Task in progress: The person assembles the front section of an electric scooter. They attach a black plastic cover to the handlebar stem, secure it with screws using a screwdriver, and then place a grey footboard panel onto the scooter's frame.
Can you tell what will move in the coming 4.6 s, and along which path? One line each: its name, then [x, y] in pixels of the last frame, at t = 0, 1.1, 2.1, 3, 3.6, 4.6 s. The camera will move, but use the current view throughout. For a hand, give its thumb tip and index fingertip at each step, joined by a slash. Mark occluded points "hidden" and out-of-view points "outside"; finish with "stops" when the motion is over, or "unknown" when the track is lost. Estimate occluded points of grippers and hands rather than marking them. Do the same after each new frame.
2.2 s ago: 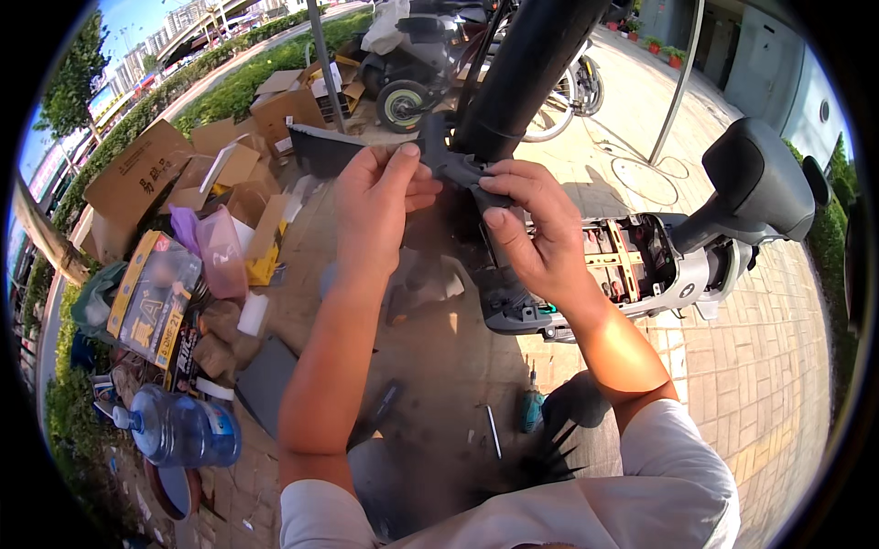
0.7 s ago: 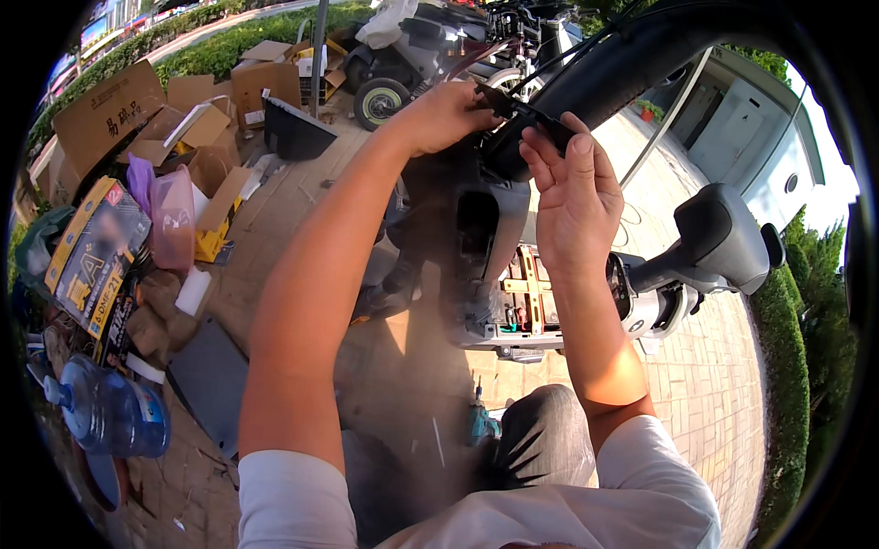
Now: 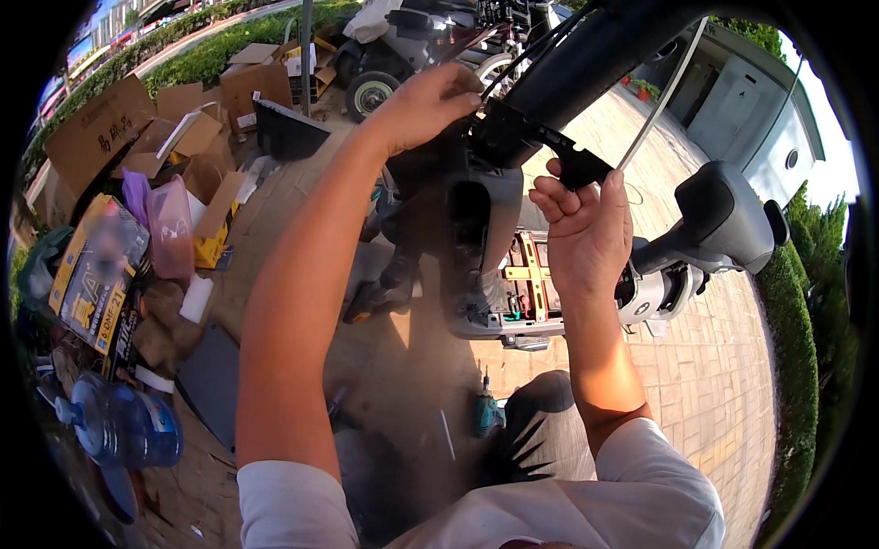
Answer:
black plastic stem cover: [547, 140] [514, 127] [506, 124] [495, 114] [489, 117] [489, 120]
left hand: [484, 100]/[480, 94] [481, 93]/[487, 93] [482, 89]/[483, 72] [476, 80]/[477, 83] [488, 76]/[481, 92] [484, 80]/[481, 87]
right hand: [617, 173]/[577, 160] [558, 158]/[539, 128] [531, 138]/[526, 128] [502, 144]/[508, 128] [495, 153]/[503, 129] [502, 152]/[507, 137]

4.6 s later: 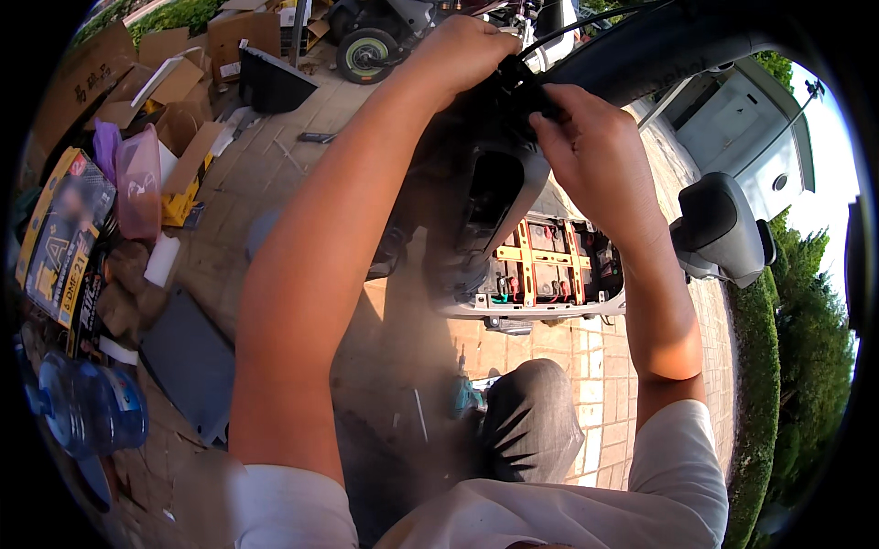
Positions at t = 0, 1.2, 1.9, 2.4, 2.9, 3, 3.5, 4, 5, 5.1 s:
black plastic stem cover: [522, 88] [522, 93] [511, 129] [491, 132] [488, 127] [487, 124] [505, 109] [507, 108] [518, 105] [520, 108]
bunch of black cables: [563, 32] [563, 32] [563, 32] [563, 32] [563, 32] [563, 32] [533, 28] [523, 27] [543, 29] [541, 30]
left hand: [520, 45]/[510, 52] [513, 56]/[506, 65] [499, 52]/[492, 67] [481, 47]/[487, 63] [486, 53]/[494, 67] [486, 53]/[491, 66] [553, 92]/[517, 42] [514, 69]/[482, 57] [530, 70]/[530, 58] [519, 68]/[517, 55]
right hand: [539, 125]/[548, 110] [539, 136]/[535, 103] [536, 167]/[544, 150] [514, 182]/[529, 160] [508, 183]/[527, 160] [510, 175]/[532, 152] [494, 132]/[516, 119] [507, 135]/[521, 128] [516, 141]/[530, 135] [519, 142]/[530, 131]

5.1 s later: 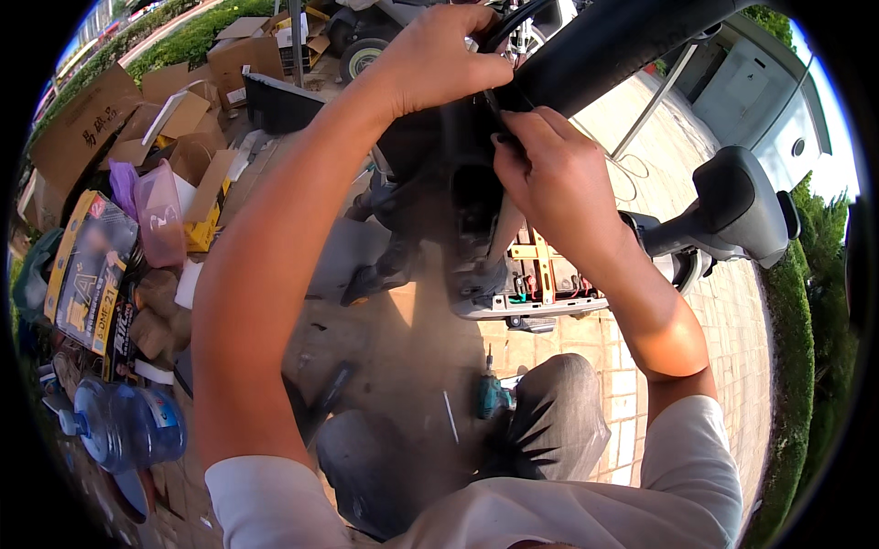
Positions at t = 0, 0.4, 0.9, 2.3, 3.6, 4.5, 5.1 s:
black plastic stem cover: [496, 110] [515, 117] [506, 121] [542, 166] [483, 131] [470, 120] [490, 116]
bunch of black cables: [511, 23] [503, 27] [496, 24] [511, 27] outside outside outside
left hand: [491, 68]/[489, 54] [501, 64]/[482, 57] [502, 64]/[482, 50] [479, 86]/[477, 68] [445, 74]/[471, 33] [456, 65]/[452, 46] [456, 70]/[452, 50]
right hand: [499, 146]/[509, 132] [521, 138]/[527, 114] [524, 141]/[520, 118] [565, 232]/[587, 208] [464, 203]/[498, 170] [433, 223]/[473, 157] [469, 184]/[499, 154]

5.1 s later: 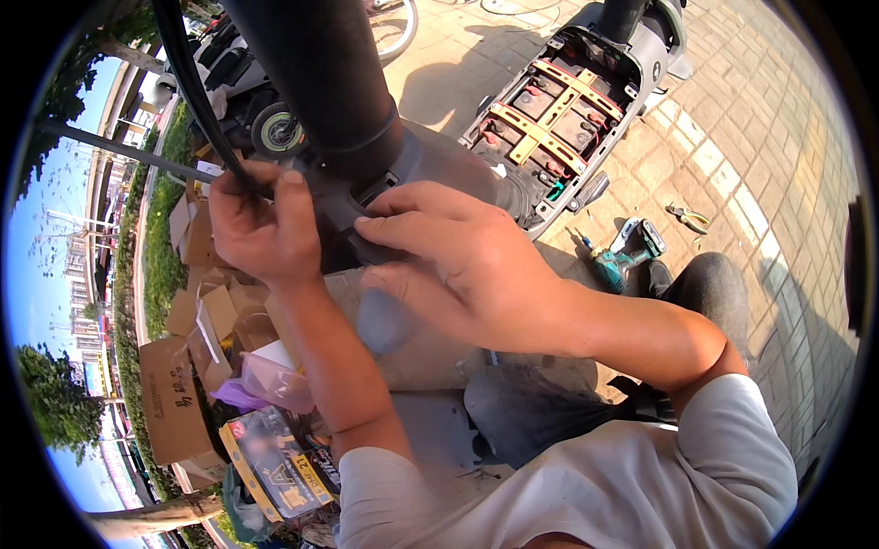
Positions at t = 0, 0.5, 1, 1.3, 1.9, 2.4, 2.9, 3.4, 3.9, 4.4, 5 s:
black plastic stem cover: [334, 202] [342, 186] [339, 188] [345, 189] [335, 187] [349, 198] [373, 180] [330, 166] [328, 164] [352, 188] [349, 176]
bunch of black cables: [200, 110] [206, 117] [209, 113] [223, 113] [224, 117] [227, 118] [252, 125] [257, 124] [251, 118] [252, 112] [275, 97]
left hand: [285, 172]/[264, 168] [288, 169]/[257, 156] [289, 165]/[255, 154] [292, 162]/[263, 153] [291, 160]/[267, 156] [293, 162]/[269, 161] [296, 153]/[275, 153] [301, 160]/[282, 158] [298, 158]/[281, 155] [306, 160]/[286, 157] [308, 145]/[294, 137]
right hand: [382, 265]/[375, 215] [398, 219]/[394, 196] [362, 218]/[364, 186] [385, 218]/[408, 220] [349, 219]/[353, 202] [402, 238]/[410, 232] [416, 202]/[429, 199] [358, 194]/[367, 187] [386, 193]/[386, 181] [405, 203]/[393, 177] [394, 180]/[380, 168]

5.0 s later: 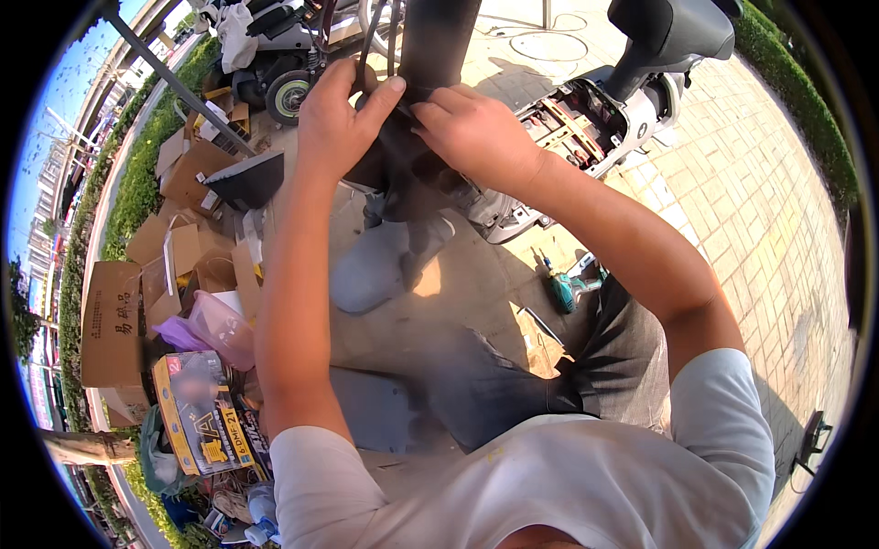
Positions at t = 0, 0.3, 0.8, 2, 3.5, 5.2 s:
bunch of black cables: [378, 41] [373, 40] [378, 36] [367, 90] [373, 81] [368, 27]
left hand: [388, 83]/[373, 76] [380, 80]/[368, 76] [386, 80]/[367, 80] [382, 79]/[384, 89] [372, 92]/[371, 89] [380, 59]/[359, 72]
right hand: [434, 133]/[428, 121] [446, 131]/[440, 122] [444, 136]/[441, 126] [436, 98]/[414, 65] [451, 118]/[462, 71] [434, 115]/[437, 106]

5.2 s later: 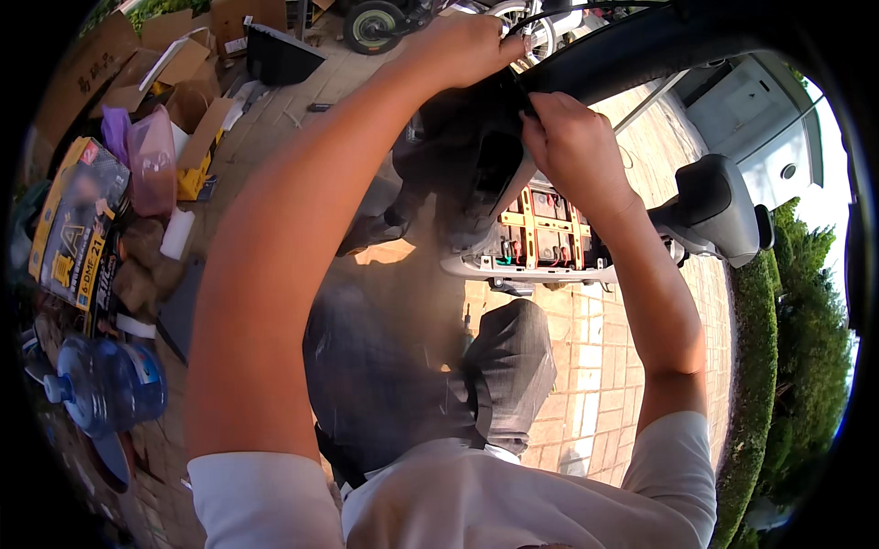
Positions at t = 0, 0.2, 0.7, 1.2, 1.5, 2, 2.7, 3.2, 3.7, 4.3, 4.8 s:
bunch of black cables: [538, 18] [538, 21] [545, 19] [551, 25] [548, 24] [557, 25] [558, 21] [537, 9] [548, 19] [528, 29] [520, 28]
left hand: [523, 46]/[489, 40] [517, 42]/[499, 32] [516, 38]/[496, 34] [516, 45]/[505, 32] [512, 52]/[510, 39] [527, 51]/[514, 44] [510, 55]/[520, 42] [515, 54]/[527, 50] [536, 68]/[519, 42] [519, 65]/[506, 43] [517, 62]/[503, 48]
right hand: [528, 119]/[538, 115] [528, 121]/[542, 119] [545, 104]/[561, 88] [534, 42]/[539, 52] [523, 47]/[532, 58] [535, 55]/[545, 71] [520, 46]/[526, 63] [514, 32]/[526, 39] [561, 30]/[552, 42] [534, 89]/[542, 72] [507, 113]/[526, 116]

